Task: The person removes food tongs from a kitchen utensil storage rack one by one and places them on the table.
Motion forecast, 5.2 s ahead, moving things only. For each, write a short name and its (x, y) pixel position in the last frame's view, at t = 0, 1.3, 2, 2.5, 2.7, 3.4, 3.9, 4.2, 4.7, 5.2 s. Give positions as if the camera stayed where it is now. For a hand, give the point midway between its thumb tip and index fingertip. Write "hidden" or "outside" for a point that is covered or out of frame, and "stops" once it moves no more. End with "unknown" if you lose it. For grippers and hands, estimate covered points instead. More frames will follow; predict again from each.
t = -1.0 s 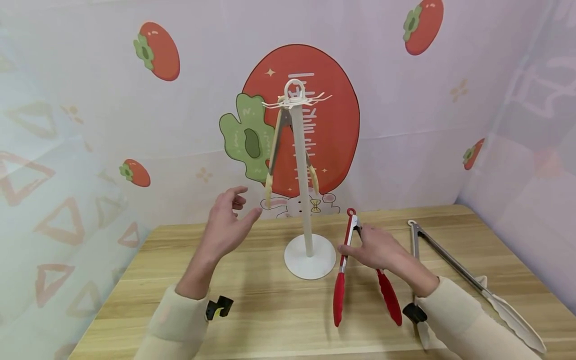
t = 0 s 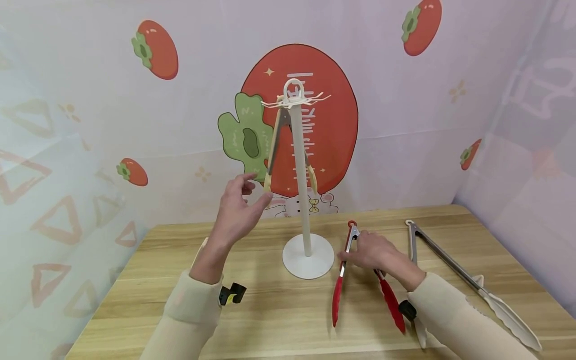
pale yellow metal tongs: (274, 151) (274, 151) (274, 151) (274, 151) (274, 151) (274, 153) (277, 159) (277, 161) (273, 165) (277, 170)
left hand: (259, 185) (262, 183) (261, 182) (262, 171) (264, 166) (273, 155) (275, 160) (274, 163) (270, 171) (276, 179)
right hand: (348, 255) (344, 266) (344, 266) (343, 267) (342, 267) (343, 265) (344, 260) stops

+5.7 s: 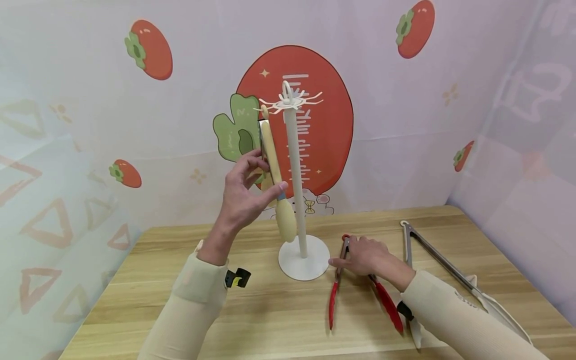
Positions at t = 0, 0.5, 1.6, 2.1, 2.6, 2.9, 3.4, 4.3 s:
pale yellow metal tongs: (274, 171) (273, 170) (264, 165) (247, 168) (244, 180) (248, 191) (252, 214) (255, 246)
left hand: (271, 178) (263, 161) (258, 155) (240, 158) (238, 169) (241, 180) (243, 200) (243, 230)

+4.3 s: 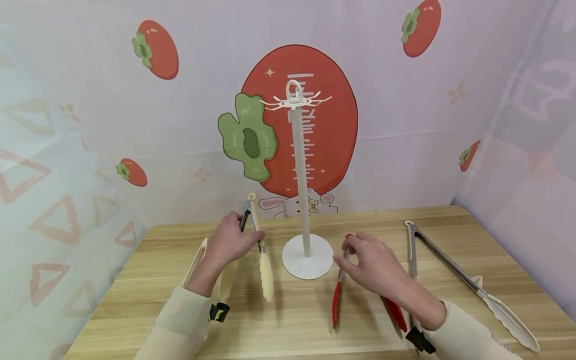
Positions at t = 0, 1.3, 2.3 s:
pale yellow metal tongs: (259, 245) (258, 265) (256, 272)
left hand: (247, 229) (242, 247) (243, 259)

